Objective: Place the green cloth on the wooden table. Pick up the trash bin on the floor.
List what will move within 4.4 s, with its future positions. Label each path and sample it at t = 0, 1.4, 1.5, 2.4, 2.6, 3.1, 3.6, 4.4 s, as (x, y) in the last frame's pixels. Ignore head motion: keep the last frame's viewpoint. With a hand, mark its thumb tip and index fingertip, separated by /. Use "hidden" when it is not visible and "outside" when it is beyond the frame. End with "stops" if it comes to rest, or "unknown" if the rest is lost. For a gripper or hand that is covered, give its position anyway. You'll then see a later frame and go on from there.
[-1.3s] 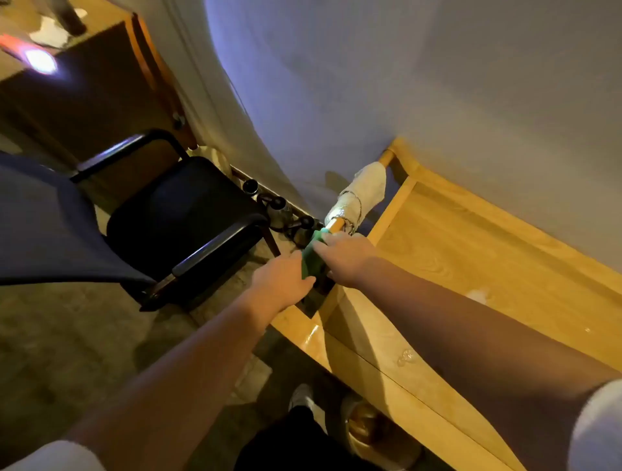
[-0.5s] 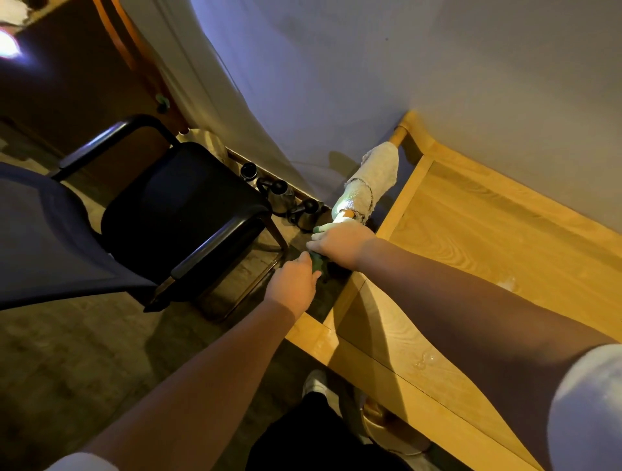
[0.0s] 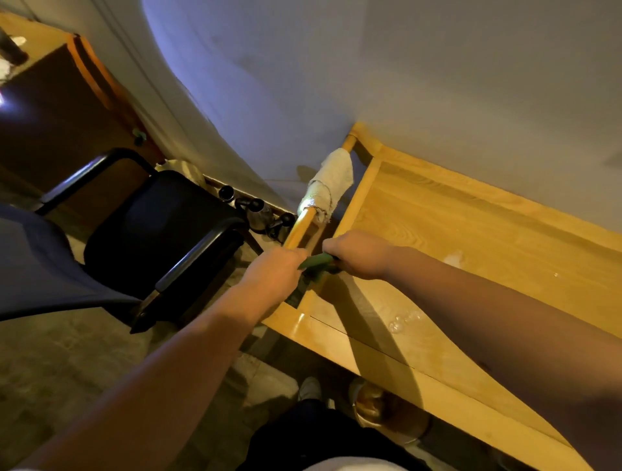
green cloth: (315, 265) (531, 410) (530, 409) (526, 415) stops
left hand: (299, 267)/(309, 258) (515, 467)/(510, 402) (512, 467)/(510, 401) outside/(458, 438) outside/(442, 451) outside/(392, 447) (386, 447)/(374, 436) (376, 434)/(371, 429)
right hand: (333, 263)/(335, 263) (520, 465)/(538, 413) (519, 464)/(537, 411) outside/(490, 470) outside outside (398, 449)/(410, 444) (397, 436)/(398, 437)

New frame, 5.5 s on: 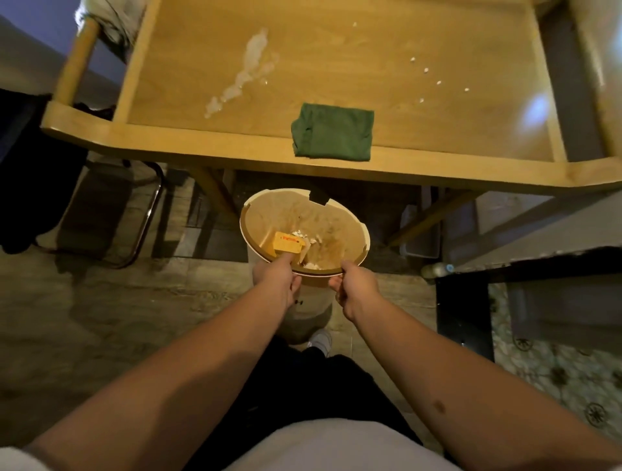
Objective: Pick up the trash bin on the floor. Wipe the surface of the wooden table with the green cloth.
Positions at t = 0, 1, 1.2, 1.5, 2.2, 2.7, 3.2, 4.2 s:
green cloth: (333, 132) (328, 130) (323, 131) (329, 137) (378, 155) (446, 120) (478, 80) (426, 141)
round beige trash bin: (305, 238) (305, 214) (319, 208) (343, 205) (397, 208) (414, 203) stops
left hand: (292, 252)/(284, 258) (285, 221)/(286, 236) (301, 220)/(303, 233) (329, 224)/(330, 232) (381, 221)/(379, 225) (400, 216)/(398, 223) (400, 213)/(396, 216) (397, 210)/(397, 215)
right hand: (344, 263)/(337, 269) (329, 168)/(334, 140) (330, 172)/(314, 125) (337, 179)/(317, 136) (390, 177)/(371, 163) (472, 91)/(450, 106) (480, 83)/(475, 70) (438, 163)/(417, 152)

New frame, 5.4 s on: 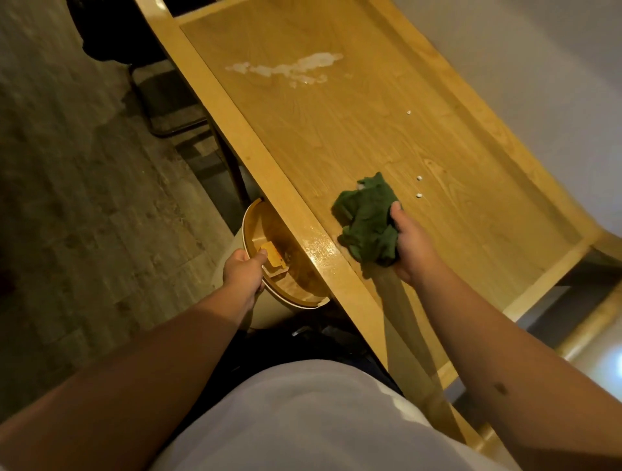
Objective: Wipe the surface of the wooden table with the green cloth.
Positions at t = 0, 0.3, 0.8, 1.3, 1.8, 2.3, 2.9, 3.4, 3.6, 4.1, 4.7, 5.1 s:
green cloth: (367, 219) (453, 180) (400, 191) (352, 200) (297, 223) (285, 229) (244, 215) (333, 149) (397, 97) (401, 105) (331, 126) (279, 147)
round beige trash bin: (280, 262) (281, 257) (279, 256) (278, 255) (273, 256) (260, 248) (235, 218) (238, 203) (238, 203) (238, 201) (241, 198) (235, 196)
left hand: (260, 250)/(262, 258) (265, 246)/(266, 252) (264, 245)/(265, 252) (262, 243)/(264, 250) (253, 243)/(250, 254) (240, 237)/(240, 245) (217, 208)/(220, 216) (219, 192)/(221, 202) (223, 193)/(224, 200) (223, 193)/(224, 200) (224, 186)/(225, 196) (218, 182)/(219, 192)
right hand: (390, 204)/(370, 207) (466, 166)/(451, 176) (387, 200)/(389, 188) (341, 216)/(340, 200) (284, 245)/(281, 229) (269, 247)/(265, 234) (251, 213)/(249, 219) (351, 131)/(337, 139) (406, 80)/(394, 97) (390, 120)/(397, 103) (313, 147)/(316, 126) (264, 174)/(264, 149)

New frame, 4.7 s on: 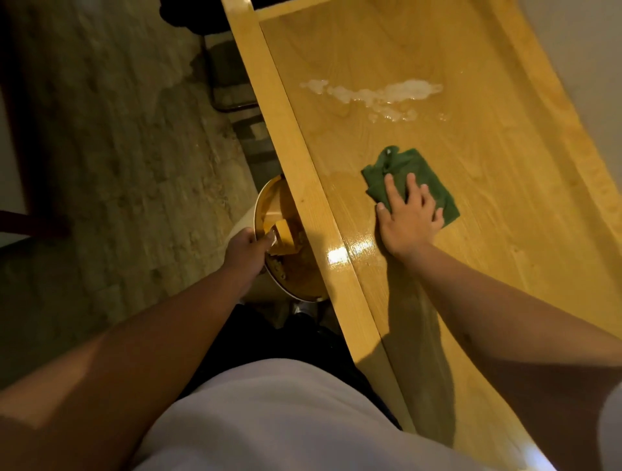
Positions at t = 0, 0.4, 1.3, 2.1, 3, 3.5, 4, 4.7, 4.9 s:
green cloth: (407, 184) (341, 198) (250, 206) (363, 111) (389, 112) (318, 134) (275, 152) (287, 104) (356, 70)
round beige trash bin: (286, 245) (280, 240) (263, 223) (241, 179) (247, 173) (246, 175) (236, 172) (238, 162) (239, 161)
left hand: (270, 229)/(270, 239) (265, 223)/(264, 231) (245, 213)/(248, 217) (221, 166)/(219, 173) (222, 166)/(223, 169) (225, 167)/(224, 169) (220, 164)/(221, 170) (213, 154)/(213, 161) (214, 154)/(215, 160)
right hand: (380, 204)/(389, 177) (317, 227)/(322, 195) (251, 209)/(247, 217) (395, 89)/(369, 96) (360, 125)/(371, 107) (296, 159)/(299, 134) (253, 182)/(246, 164) (305, 94)/(291, 86) (367, 57)/(357, 55)

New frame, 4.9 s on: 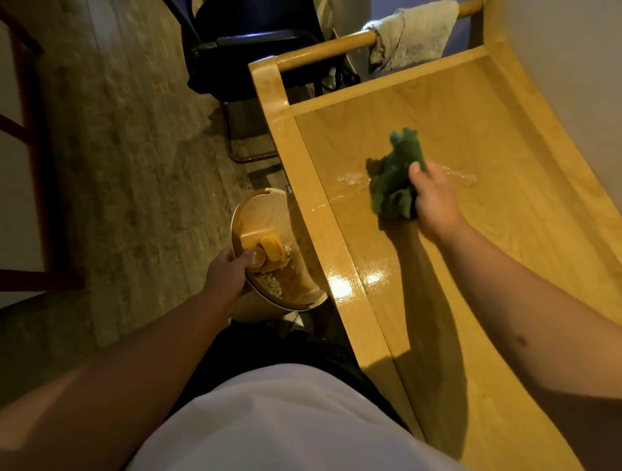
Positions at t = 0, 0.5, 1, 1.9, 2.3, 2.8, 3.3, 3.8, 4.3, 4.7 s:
green cloth: (398, 176) (451, 158) (369, 167) (268, 224) (308, 136) (355, 109) (296, 120) (228, 168) (273, 265) (280, 319)
round beige trash bin: (275, 253) (276, 255) (274, 252) (270, 244) (256, 226) (247, 197) (243, 180) (242, 194) (244, 247) (250, 291)
left hand: (251, 247)/(251, 253) (252, 254)/(252, 257) (248, 249)/(249, 255) (241, 237)/(244, 238) (226, 223)/(228, 226) (216, 188)/(217, 190) (214, 168)/(214, 169) (213, 187)/(216, 182) (216, 244)/(216, 244) (224, 285)/(222, 286)
right hand: (409, 167)/(397, 161) (434, 172)/(441, 154) (351, 185)/(352, 165) (269, 217)/(267, 225) (322, 112)/(311, 114) (330, 123)/(340, 103) (271, 141)/(277, 119) (242, 162)/(244, 160) (291, 259)/(284, 249) (298, 322)/(297, 308)

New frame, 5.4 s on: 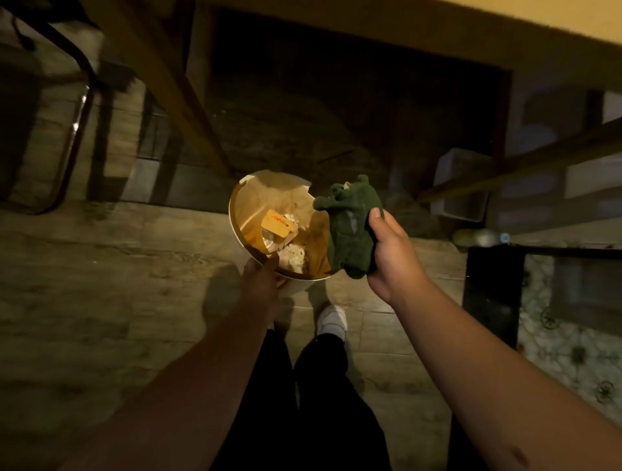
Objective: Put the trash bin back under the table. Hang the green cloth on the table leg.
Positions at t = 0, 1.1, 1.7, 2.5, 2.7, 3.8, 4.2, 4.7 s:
green cloth: (351, 226) (366, 234) outside hidden hidden hidden hidden outside
round beige trash bin: (282, 226) (295, 243) stops
left hand: (277, 256)/(271, 250) (311, 224)/(311, 216) (464, 341)/(404, 421) unknown
right hand: (372, 211)/(356, 202) (375, 245)/(363, 220) unknown

